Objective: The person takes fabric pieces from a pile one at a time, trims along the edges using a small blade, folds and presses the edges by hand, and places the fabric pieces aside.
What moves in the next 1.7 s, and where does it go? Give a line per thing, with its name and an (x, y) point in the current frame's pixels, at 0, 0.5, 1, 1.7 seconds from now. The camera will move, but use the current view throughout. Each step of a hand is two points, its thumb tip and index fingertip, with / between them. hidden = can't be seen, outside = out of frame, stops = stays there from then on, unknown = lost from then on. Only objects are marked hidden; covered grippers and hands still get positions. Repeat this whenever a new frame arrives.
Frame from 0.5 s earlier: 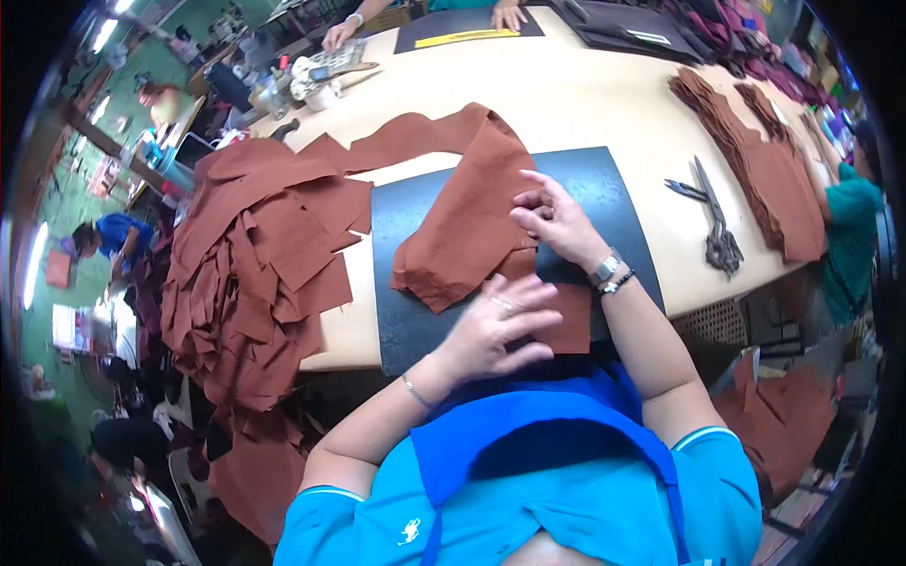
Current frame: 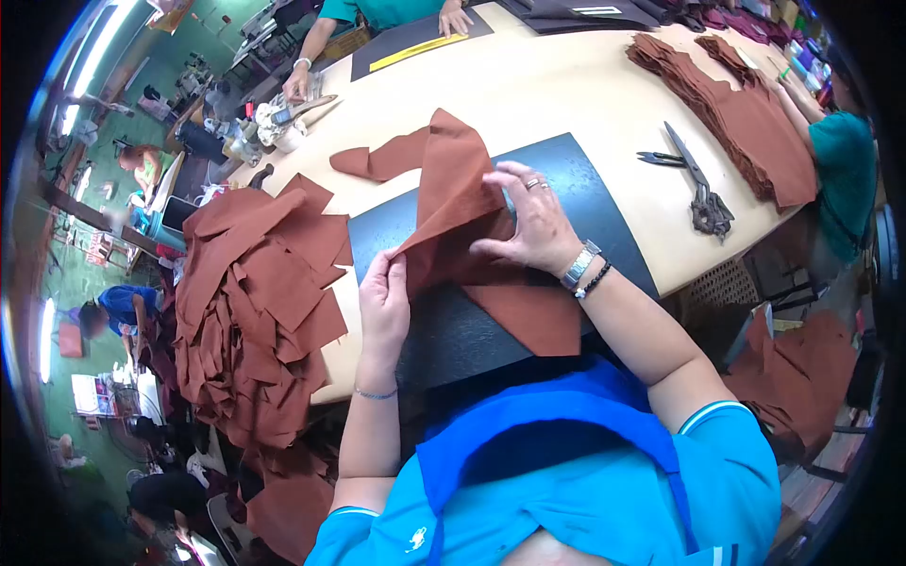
rust-brown fabric piece: (456, 205) (403, 274) (451, 212) (455, 196)
left hand: (401, 256)/(411, 250) (261, 253)/(264, 248) (415, 264)/(389, 228) (430, 287)/(384, 247)
right hand: (482, 242)/(491, 178) (526, 184)/(524, 167) (535, 143)/(535, 113) (608, 155)/(616, 121)

